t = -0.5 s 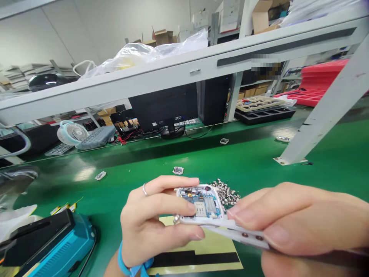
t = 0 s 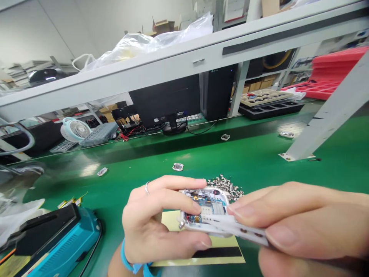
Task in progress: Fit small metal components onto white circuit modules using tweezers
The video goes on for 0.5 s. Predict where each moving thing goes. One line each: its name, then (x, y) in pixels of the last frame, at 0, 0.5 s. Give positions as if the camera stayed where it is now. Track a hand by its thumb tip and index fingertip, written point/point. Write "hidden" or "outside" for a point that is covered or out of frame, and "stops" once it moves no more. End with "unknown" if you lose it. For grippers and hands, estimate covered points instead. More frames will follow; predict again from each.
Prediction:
left hand: (218, 242)/(201, 214) (222, 249)/(201, 216)

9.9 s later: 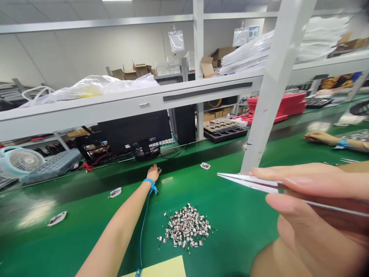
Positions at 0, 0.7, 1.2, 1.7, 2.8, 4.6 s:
white-tipped metal tweezers: hidden (166, 229) (140, 255) hidden (132, 246) (115, 259)
white circuit module: (159, 169) (124, 216) (132, 212) (129, 219) (124, 229) (115, 238)
left hand: (162, 167)/(159, 165) (136, 230)/(109, 180) (139, 224)/(127, 219) (137, 235)/(121, 239) (135, 255)/(106, 256) outside/(108, 214)

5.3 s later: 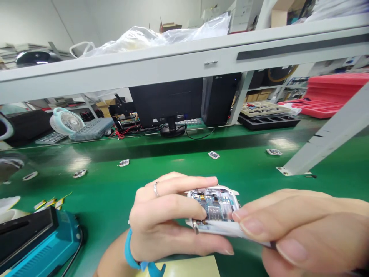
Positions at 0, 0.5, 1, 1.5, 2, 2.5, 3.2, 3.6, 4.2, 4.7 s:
white-tipped metal tweezers: (265, 240) (262, 234) (217, 268) (207, 254) (216, 246) (210, 236) outside outside (201, 229) (202, 218)
white circuit module: (213, 207) (211, 204) (173, 150) (154, 174) stops
small metal component: hidden hidden hidden hidden hidden hidden (188, 226) (189, 229) (190, 235) (191, 238)
left hand: (246, 259)/(207, 219) (241, 244)/(209, 209) (177, 156)/(170, 156) (156, 171)/(157, 162) (133, 244)/(137, 245) (129, 249)/(133, 250) (187, 228)/(191, 228) (190, 233)/(190, 225) (191, 240)/(190, 224) (193, 243)/(193, 227)

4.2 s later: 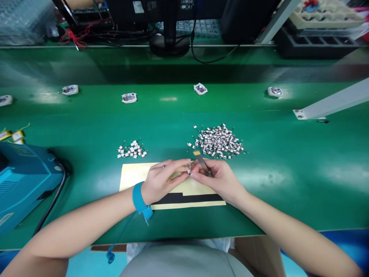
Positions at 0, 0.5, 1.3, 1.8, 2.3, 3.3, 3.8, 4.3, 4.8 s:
white-tipped metal tweezers: (203, 165) (205, 156) (192, 196) (182, 203) (197, 174) (205, 156) (228, 147) (181, 202) (176, 200)
left hand: (189, 174)/(192, 162) (192, 177)/(195, 164) (144, 151)/(145, 154) (183, 168)/(187, 169) (182, 165)/(183, 154) (187, 172)/(187, 164) (147, 146)/(154, 144) (149, 149)/(153, 152) (176, 173)/(186, 171)
right hand: (190, 174)/(192, 176) (189, 174)/(196, 174) (192, 187)/(187, 189) (186, 195)/(183, 192) (187, 179)/(190, 180) (187, 170)/(194, 172) (206, 153)/(216, 162) (189, 195)/(181, 191) (193, 194)/(184, 196)

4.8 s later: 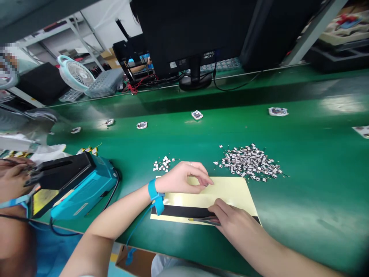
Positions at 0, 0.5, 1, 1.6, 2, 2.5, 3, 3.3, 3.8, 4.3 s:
white-tipped metal tweezers: (205, 219) (231, 182) (227, 181) (231, 179) (235, 174) (248, 173) (203, 221) (218, 197) (231, 175) (232, 173)
small metal component: hidden hidden (207, 171) (207, 171) (207, 171) (210, 172) (213, 174) (215, 175) (216, 180) (217, 184)
left hand: (205, 187)/(214, 187) (215, 187)/(214, 184) (214, 191)/(218, 181) (214, 192)/(218, 185) (218, 190)/(217, 177) (203, 173)/(212, 174) (213, 180)/(217, 182) (216, 180)/(221, 175) (214, 184)/(215, 171) (219, 190)/(218, 177)
right hand: (223, 216)/(212, 217) (219, 191)/(219, 195) (218, 190)/(219, 193) (216, 191)/(221, 193) (220, 185)/(225, 189) (231, 179)/(235, 180) (222, 220)/(214, 218) (215, 201)/(218, 203) (218, 183)/(220, 186) (218, 187)/(223, 190)

